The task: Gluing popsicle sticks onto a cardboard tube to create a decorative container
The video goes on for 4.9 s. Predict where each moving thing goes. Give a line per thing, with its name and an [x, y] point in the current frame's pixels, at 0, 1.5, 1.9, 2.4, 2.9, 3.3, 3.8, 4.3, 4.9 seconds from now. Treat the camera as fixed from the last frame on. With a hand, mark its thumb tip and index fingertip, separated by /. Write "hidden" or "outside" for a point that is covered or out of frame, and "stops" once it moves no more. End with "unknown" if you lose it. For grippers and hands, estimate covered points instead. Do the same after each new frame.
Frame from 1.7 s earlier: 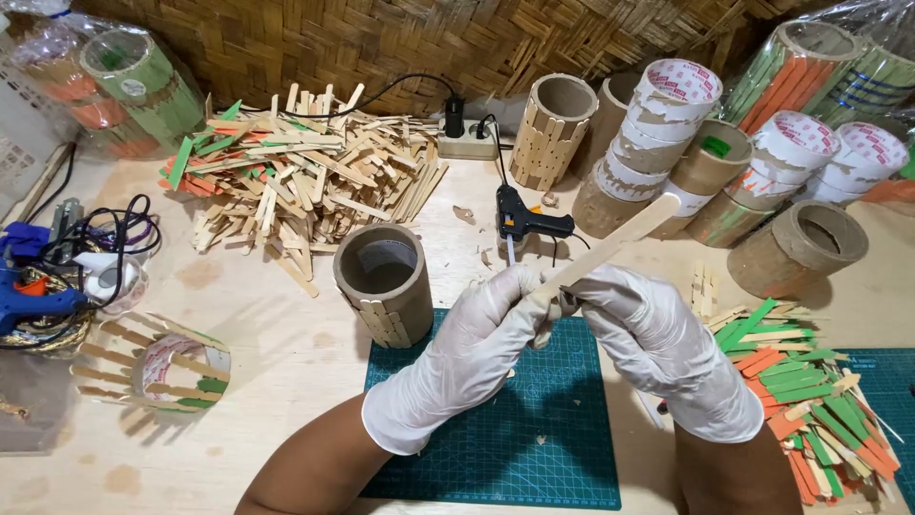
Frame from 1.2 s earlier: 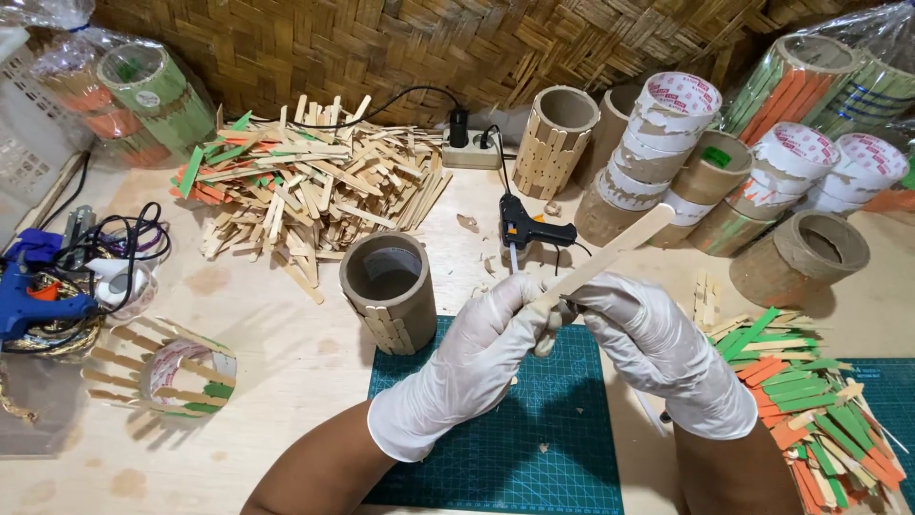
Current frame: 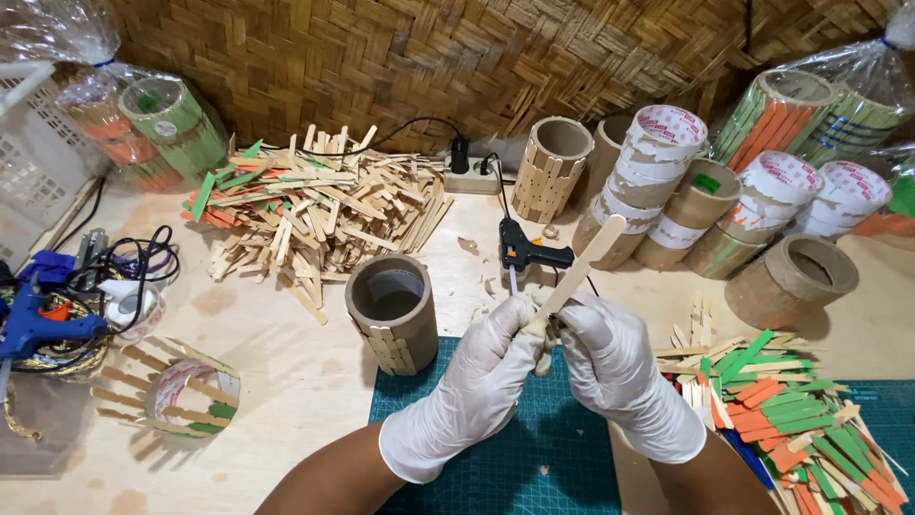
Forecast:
plain wooden popsicle stick: [576, 275] [595, 283] [618, 303] [597, 280] [598, 295] [577, 274] [593, 294] stops
small metal clipper: [555, 326] [608, 330] [627, 320] [614, 316] [612, 343] [611, 359] [626, 349] [622, 352] [618, 323]
left hand: [539, 327]/[551, 341] [553, 313]/[548, 331] [543, 301]/[543, 282] [570, 332]/[553, 332] [576, 351]/[562, 345] [566, 334]/[551, 328] [579, 353]/[562, 339] [576, 356]/[561, 340] [567, 341]/[565, 343]
right hand: [567, 334]/[553, 311] [593, 340]/[578, 319] [598, 342]/[578, 298] [569, 319]/[576, 302] [566, 318]/[573, 330] [578, 372]/[579, 380] [572, 339]/[577, 344] [579, 328]/[582, 347] [579, 320]/[576, 304]

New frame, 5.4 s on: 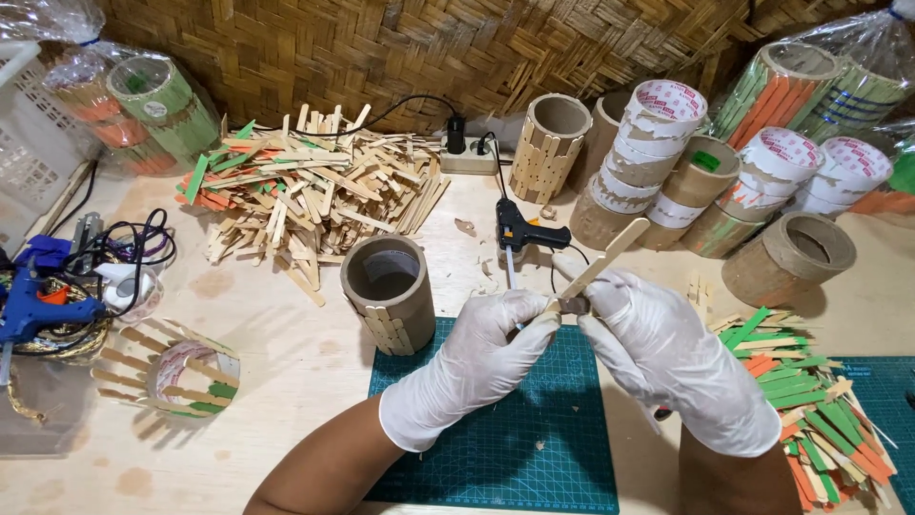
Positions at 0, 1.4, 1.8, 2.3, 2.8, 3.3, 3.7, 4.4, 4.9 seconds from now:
plain wooden popsicle stick: [593, 269] [571, 256] [572, 262] [581, 270] [569, 275] [556, 266] [564, 272] [559, 275] [554, 274]
small metal clipper: [575, 305] [569, 310] [569, 317] [569, 322] [566, 330] [559, 321] [565, 329] stops
left hand: [555, 318]/[560, 330] [552, 313]/[557, 338] [555, 312]/[558, 348] [551, 326]/[558, 358] [551, 332]/[565, 373] [547, 325]/[552, 374] [553, 335]/[553, 387] stops
right hand: [586, 327]/[579, 306] [575, 321]/[545, 300] [571, 323]/[540, 303] [585, 336]/[542, 301] [583, 341]/[538, 307] [573, 334]/[525, 304] [581, 338]/[525, 305] stops

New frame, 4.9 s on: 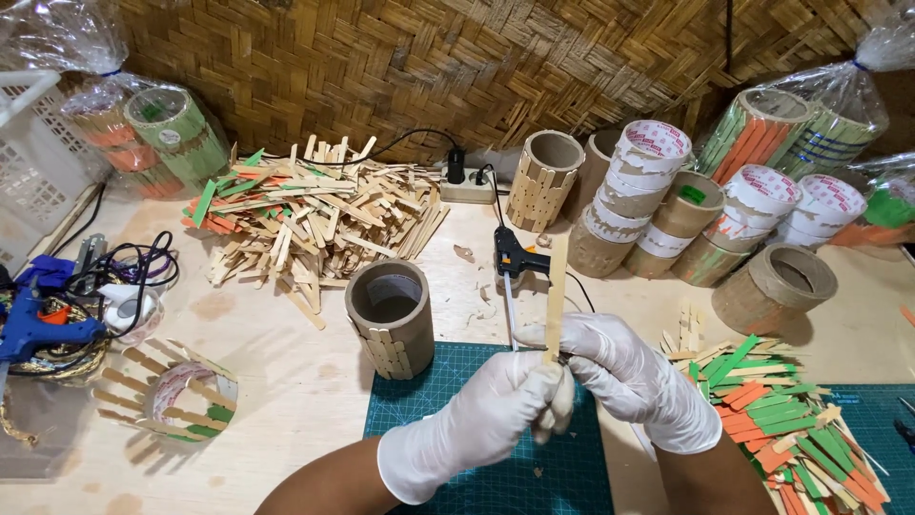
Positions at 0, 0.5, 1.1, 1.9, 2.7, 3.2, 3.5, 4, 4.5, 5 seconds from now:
plain wooden popsicle stick: [555, 302] [554, 301] [546, 272] [561, 289] [564, 297] [564, 300] [572, 305] [571, 307] [574, 311] [586, 320]
small metal clipper: [565, 356] [564, 356] [579, 324] [555, 341] hidden hidden hidden hidden hidden hidden
left hand: [560, 364]/[558, 416] [559, 365]/[558, 418] [526, 322]/[534, 367] [542, 340]/[543, 384] [543, 350]/[536, 402] [543, 353]/[534, 403] [538, 361]/[525, 412] [548, 358]/[529, 410] [548, 363]/[532, 414] [554, 374]/[529, 423]
right hand: [579, 368]/[525, 336] [571, 364]/[526, 335] [571, 331]/[558, 314] [561, 334]/[541, 323] [555, 347]/[528, 325] [556, 354]/[531, 327] [559, 360]/[533, 333] [556, 361]/[534, 333] [561, 367]/[557, 330] [562, 380]/[541, 351]

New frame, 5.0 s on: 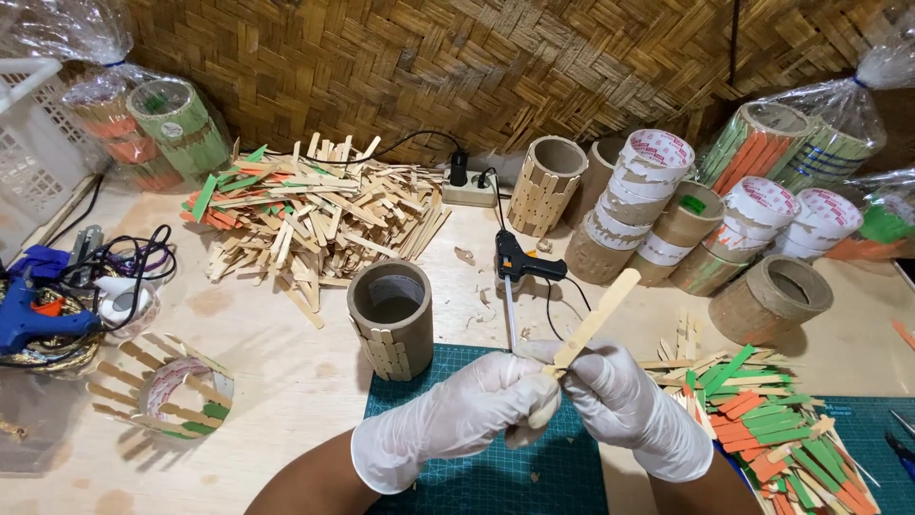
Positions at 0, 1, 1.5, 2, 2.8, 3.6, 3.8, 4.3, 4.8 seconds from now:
plain wooden popsicle stick: [590, 325] [572, 302] [591, 329] [550, 328] [549, 330] [557, 343] [557, 343] [556, 343] [560, 353]
small metal clipper: hidden [559, 343] [652, 315] [587, 333] [561, 341] [568, 357] [568, 357] [567, 357] [574, 361]
left hand: [557, 378]/[532, 426] [547, 353]/[553, 381] [564, 367]/[566, 390] [549, 333]/[566, 355] [544, 338]/[562, 365] [550, 356]/[557, 401] [554, 353]/[565, 390] [557, 350]/[559, 392] [560, 361]/[573, 400]
right hand: [564, 384]/[544, 355] [568, 353]/[541, 336] [611, 316]/[613, 303] [599, 354]/[570, 309] [577, 357]/[553, 329] [582, 373]/[540, 326] [580, 369]/[540, 329] [584, 370]/[542, 331] [592, 374]/[536, 337]

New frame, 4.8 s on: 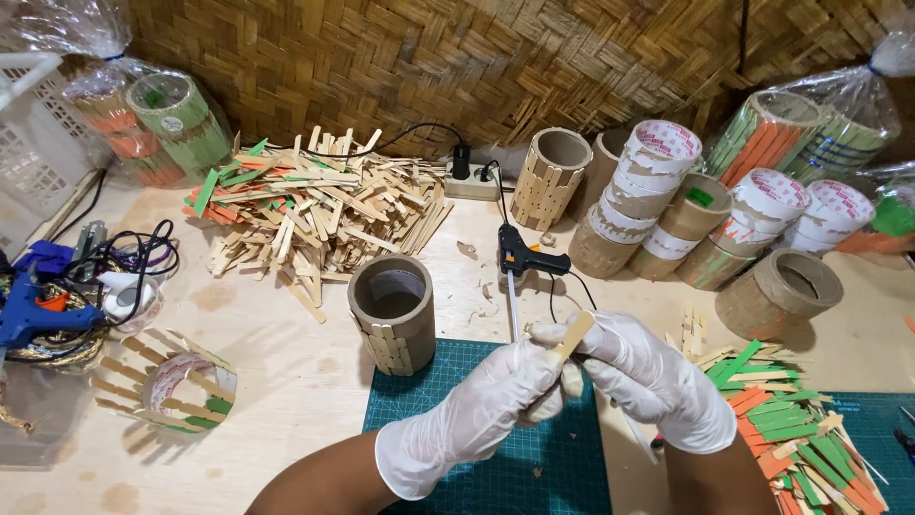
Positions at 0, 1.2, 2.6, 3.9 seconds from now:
plain wooden popsicle stick: [563, 349] [563, 346] [564, 357] [557, 331]
small metal clipper: [578, 358] [576, 353] [575, 364] [568, 341]
left hand: [563, 357]/[576, 397] [559, 351]/[564, 392] [561, 361]/[560, 405] [552, 336]/[562, 361]
right hand: [595, 371]/[539, 333] [594, 371]/[545, 329] [582, 370]/[539, 332] [571, 350]/[548, 320]

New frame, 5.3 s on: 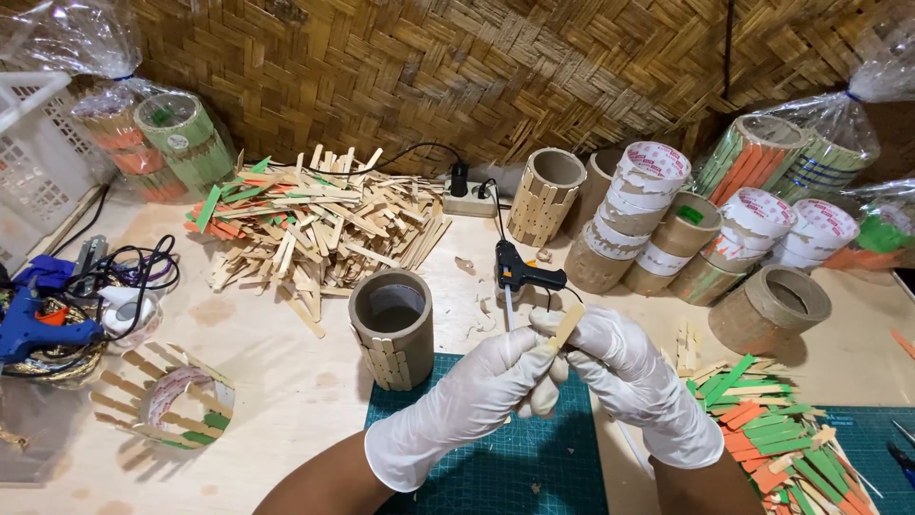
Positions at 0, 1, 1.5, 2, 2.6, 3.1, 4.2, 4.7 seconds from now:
plain wooden popsicle stick: [556, 340] [566, 344] [543, 325] [551, 335] [551, 340] [551, 342] [556, 350] [549, 352]
small metal clipper: [566, 349] [582, 345] [584, 336] [569, 348] [566, 354] [565, 349] hidden hidden
left hand: [551, 348]/[562, 375] [562, 352]/[571, 374] [533, 321]/[547, 348] [541, 338]/[551, 370] [549, 334]/[548, 374] [545, 349]/[561, 365] [553, 360]/[558, 398] [558, 369]/[565, 402]
right hand: [571, 359]/[538, 319] [585, 361]/[567, 294] [590, 337]/[563, 331] [582, 340]/[557, 339] [571, 347]/[553, 350] [578, 347]/[562, 330] [569, 358]/[542, 332] [560, 366]/[539, 338]

